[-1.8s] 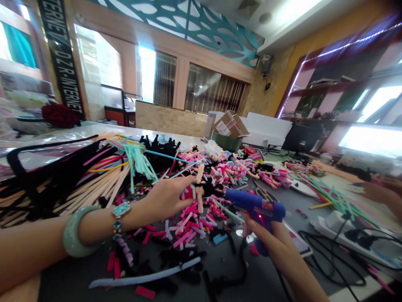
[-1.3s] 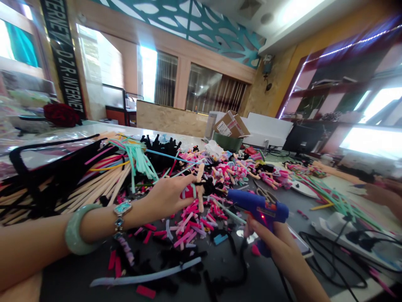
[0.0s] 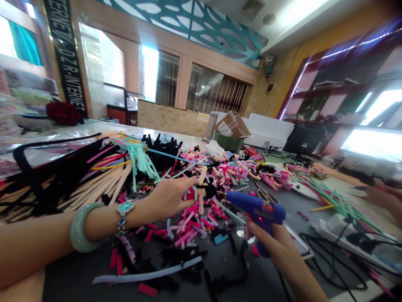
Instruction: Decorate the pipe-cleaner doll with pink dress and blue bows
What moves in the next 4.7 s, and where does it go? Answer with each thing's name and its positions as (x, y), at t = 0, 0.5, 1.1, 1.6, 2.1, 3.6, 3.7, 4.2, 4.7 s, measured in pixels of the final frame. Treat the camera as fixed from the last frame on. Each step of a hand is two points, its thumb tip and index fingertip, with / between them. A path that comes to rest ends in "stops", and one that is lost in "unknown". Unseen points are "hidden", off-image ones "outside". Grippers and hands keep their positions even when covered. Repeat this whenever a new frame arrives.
blue hot glue gun: (260, 211) (263, 209) (264, 209) (319, 196) (300, 200) stops
pipe-cleaner doll in pink dress: (197, 192) (197, 191) (195, 188) (188, 176) (191, 181) (200, 194) (201, 196) (202, 198) (200, 194)
small pink bow: (255, 251) (255, 251) (255, 251) (255, 251) (255, 251) hidden (254, 244) (233, 188) (227, 188)
left hand: (195, 199)/(197, 186) (195, 196)/(195, 186) (196, 192)/(194, 183) (197, 181)/(189, 176) (198, 187)/(193, 183) (201, 199)/(201, 191) (200, 201)/(200, 195) (199, 204)/(202, 194) (201, 201)/(201, 192)
right hand: (248, 221)/(246, 227) (249, 219)/(248, 228) (251, 217)/(248, 225) (302, 200)/(305, 212) (292, 202)/(296, 202) (260, 250)/(256, 255) (259, 246)/(257, 252) (235, 190)/(235, 193) (228, 190)/(230, 196)

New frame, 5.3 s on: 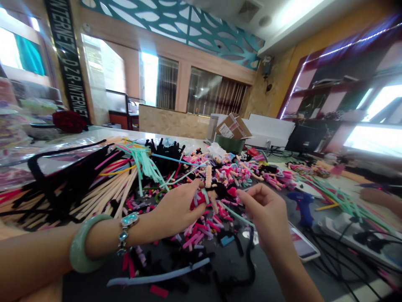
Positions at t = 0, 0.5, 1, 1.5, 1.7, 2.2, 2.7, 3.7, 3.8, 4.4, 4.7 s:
pipe-cleaner doll in pink dress: (205, 197) (206, 197) (206, 198) (206, 198) (205, 198) (205, 199) (203, 198) (201, 207) (202, 208) (203, 210) (205, 211)
small pink bow: (232, 192) (231, 194) hidden hidden hidden (231, 196) (228, 192) (225, 204) (227, 206) (228, 208) (230, 211)
left hand: (205, 202)/(206, 193) (206, 204)/(208, 195) (205, 204)/(207, 193) (205, 204)/(208, 193) (205, 204)/(208, 194) (205, 204)/(206, 199) (207, 204)/(209, 198) (205, 213)/(204, 208) (205, 214)/(205, 208) (210, 215)/(207, 212) (210, 217)/(207, 216)
right hand: (236, 189)/(249, 201) (232, 190)/(244, 196) (231, 190)/(244, 196) (231, 190)/(243, 191) (231, 190)/(240, 185) (245, 182)/(239, 181) (243, 186)/(245, 187) (238, 202)/(242, 195) (238, 203)/(243, 194) (246, 204)/(245, 196) (249, 207)/(244, 196)

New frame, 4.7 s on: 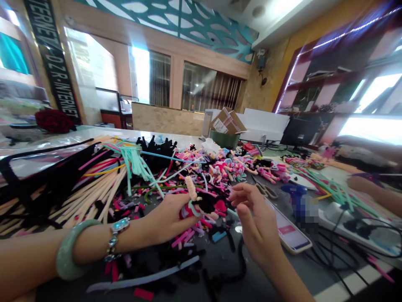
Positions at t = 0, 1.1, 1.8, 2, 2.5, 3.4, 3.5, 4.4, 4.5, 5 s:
small pink bow: (220, 206) (227, 208) (227, 212) stops
left hand: (199, 214)/(196, 213) (194, 219)/(195, 214) (193, 216)/(193, 209) (194, 218)/(192, 209) (193, 220)/(192, 213) stops
right hand: (237, 202)/(233, 191) (224, 209)/(228, 189) (224, 213)/(229, 198) (224, 214)/(229, 199) (224, 215)/(228, 203) (225, 216)/(230, 209) (226, 215)/(229, 209) (226, 215)/(231, 211) stops

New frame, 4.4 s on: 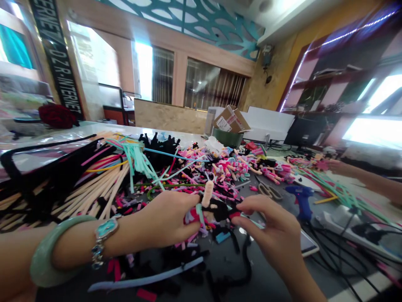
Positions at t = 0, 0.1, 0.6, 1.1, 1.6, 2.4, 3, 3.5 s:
right hand: (234, 217)/(239, 213) (234, 216)/(240, 212) (234, 215)/(240, 213) (235, 215)/(240, 214) (234, 214)/(239, 214) (240, 209)/(241, 210) (242, 208)/(240, 205) (232, 213)/(236, 203)

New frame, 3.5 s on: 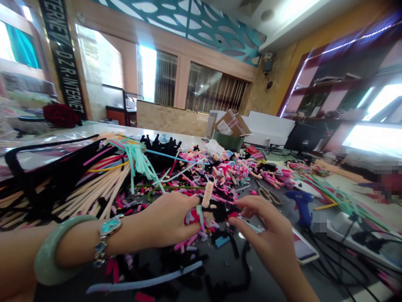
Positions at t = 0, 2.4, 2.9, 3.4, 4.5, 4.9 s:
pipe-cleaner doll in pink dress: (200, 214) (191, 191) (189, 184) (193, 190) (196, 211) (191, 203)
small pink bow: (232, 216) hidden hidden (217, 182) (226, 212) (215, 172)
left hand: (200, 222)/(197, 218) (191, 197)/(193, 196) (190, 190)/(195, 188) (191, 197)/(195, 197) (197, 217)/(195, 212) (199, 206)/(198, 210)

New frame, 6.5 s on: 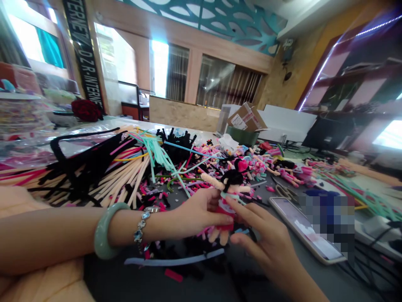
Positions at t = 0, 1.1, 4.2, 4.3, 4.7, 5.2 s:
pipe-cleaner doll in pink dress: (225, 206) (209, 174) (267, 227) (268, 228) (258, 228) (252, 227)
small pink bow: (242, 165) (214, 142) (289, 198) (290, 198) (281, 197) (270, 194)
long blue pipe cleaner: (187, 149) (187, 149) (191, 150) (191, 150) (192, 124) hidden
left hand: (238, 221)/(237, 212) (211, 171)/(210, 171) (177, 148)/(176, 144) (176, 147)/(175, 146) (166, 136)/(167, 135) unknown
right hand: (229, 235)/(226, 198) (281, 201)/(268, 193) unknown

